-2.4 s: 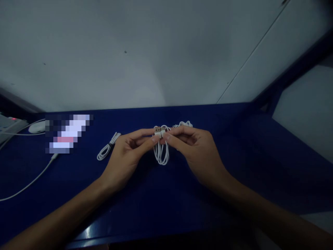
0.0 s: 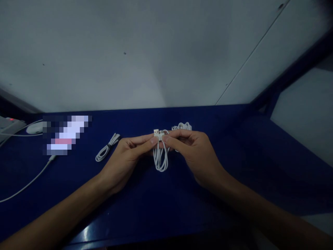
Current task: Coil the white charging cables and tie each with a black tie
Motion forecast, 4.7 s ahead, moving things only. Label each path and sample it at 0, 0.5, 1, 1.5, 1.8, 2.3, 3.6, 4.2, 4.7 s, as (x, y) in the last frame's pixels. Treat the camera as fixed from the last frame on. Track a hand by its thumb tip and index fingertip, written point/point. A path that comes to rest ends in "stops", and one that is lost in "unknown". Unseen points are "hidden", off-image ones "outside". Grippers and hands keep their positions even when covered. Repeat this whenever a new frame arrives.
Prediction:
left hand: (159, 139)/(168, 133) (158, 139)/(168, 133) (158, 139)/(168, 133) (158, 139)/(168, 133) (157, 138)/(167, 132) (157, 137)/(167, 131) (158, 139)/(161, 136) (160, 143)/(155, 144) (156, 142)/(156, 140)
right hand: (161, 140)/(161, 139) (162, 138)/(161, 141) (162, 139)/(161, 141) (161, 140)/(160, 140) (163, 136)/(162, 140) (162, 137)/(161, 138) (161, 139)/(167, 140) stops

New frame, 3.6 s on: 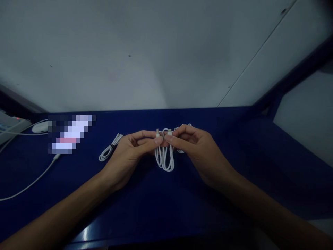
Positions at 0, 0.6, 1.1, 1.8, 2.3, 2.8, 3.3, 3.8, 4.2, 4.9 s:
white USB charging cable: (164, 150) (165, 149) (166, 149) (167, 149) (166, 149) (165, 142) (163, 141) (163, 146) (158, 147) (158, 147)
left hand: (162, 138)/(165, 136) (163, 142)/(159, 144) (160, 141)/(160, 140) (164, 140)/(160, 140) (162, 138)/(159, 138) (161, 140)/(152, 127) (158, 132)/(168, 132) (155, 131)/(161, 134) (152, 128)/(154, 133) (155, 129)/(162, 126)
right hand: (165, 139)/(170, 140) (164, 142)/(171, 140) (164, 141)/(169, 139) (163, 138)/(168, 139) (164, 140)/(168, 139) (174, 124)/(176, 128) (176, 123)/(172, 124) (175, 125)/(169, 134) (169, 127)/(161, 135) (162, 136)/(146, 144)

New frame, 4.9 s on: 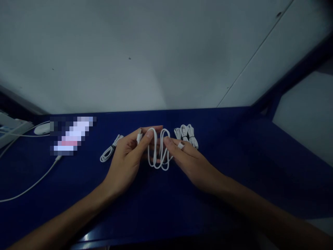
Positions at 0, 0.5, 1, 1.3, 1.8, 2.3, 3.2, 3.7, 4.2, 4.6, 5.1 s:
white USB charging cable: (159, 148) (163, 148) (162, 150) (164, 148) (161, 145) (161, 146) (146, 141) (149, 142) (153, 141) (153, 142) (152, 144)
left hand: (156, 130)/(162, 127) (150, 126)/(157, 130) (148, 126)/(156, 130) (153, 132)/(162, 131) (145, 130)/(155, 130) (149, 132)/(159, 132) (139, 125)/(149, 131) (140, 123)/(149, 129) (138, 124)/(148, 128) (139, 127)/(151, 129) (139, 128)/(150, 128)
right hand: (162, 137)/(147, 145) (169, 128)/(155, 137) (165, 134)/(160, 144) (167, 130)/(169, 143) (176, 126)/(165, 133) (168, 132)/(166, 134) (163, 142)/(161, 150) (164, 149)/(167, 157) (170, 125)/(166, 140) (167, 137)/(170, 143) (165, 143)/(155, 148)

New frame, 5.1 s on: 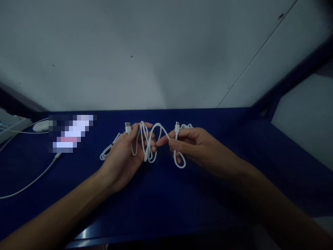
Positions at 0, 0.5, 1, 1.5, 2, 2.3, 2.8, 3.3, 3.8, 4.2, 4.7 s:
white USB charging cable: (153, 142) (156, 140) (160, 136) (159, 134) (161, 137) (163, 135) (162, 140) (166, 136) (164, 134) (163, 136) (167, 135)
left hand: (140, 126)/(151, 127) (144, 128)/(154, 127) (144, 125)/(155, 126) (143, 124)/(154, 128) (153, 132)/(160, 132) (150, 127)/(159, 127) (155, 126)/(155, 134) (146, 123)/(144, 133) (141, 122)/(140, 129) (143, 121)/(144, 125) (138, 125)/(144, 126)
right hand: (166, 141)/(157, 145) (169, 132)/(162, 138) (175, 124)/(170, 131) (177, 122)/(172, 128) (177, 125)/(171, 130) (180, 123)/(174, 129) (176, 131)/(170, 137) (191, 118)/(189, 128) (189, 118)/(187, 128) (186, 120)/(183, 132) (187, 119)/(186, 129)

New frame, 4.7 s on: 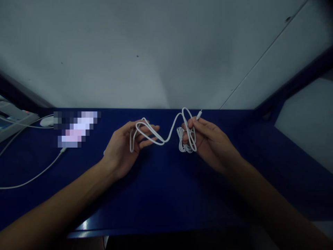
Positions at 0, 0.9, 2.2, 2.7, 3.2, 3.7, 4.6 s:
white USB charging cable: (170, 133) (167, 134) (168, 140) (168, 143) (169, 145) (167, 144) (163, 142)
left hand: (141, 123)/(147, 124) (145, 124)/(148, 129) (158, 124)/(166, 122) (167, 134)/(170, 132) (170, 135)/(172, 134) (169, 135)/(170, 136) (166, 133)/(167, 136)
right hand: (190, 118)/(189, 128) (187, 120)/(183, 131) (179, 128)/(171, 128) (178, 128)/(169, 131) (174, 135)/(176, 131) (179, 128)/(176, 127) (171, 140)/(171, 143)

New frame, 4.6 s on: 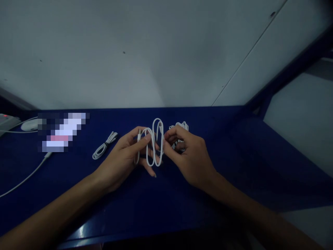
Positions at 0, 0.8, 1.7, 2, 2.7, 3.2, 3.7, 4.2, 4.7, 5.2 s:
white USB charging cable: (153, 144) (153, 139) (156, 138) (153, 136) (158, 138) (159, 138) (161, 137) (160, 139) (158, 136) (156, 134)
left hand: (156, 135)/(158, 138) (153, 131)/(152, 131) (143, 123)/(145, 124) (136, 122)/(140, 123) (139, 125)/(149, 123) (132, 117)/(143, 111) (148, 129)/(157, 127) (148, 129)/(153, 131) (141, 127)/(146, 126) (133, 123)/(139, 123)
right hand: (161, 142)/(162, 144) (173, 126)/(166, 137) (166, 136)/(181, 136) (166, 136)/(185, 139) (169, 136)/(183, 138) (169, 134)/(176, 135) (171, 133)/(179, 133) (171, 134)/(175, 135) (177, 129)/(180, 130) (179, 125)/(175, 121)

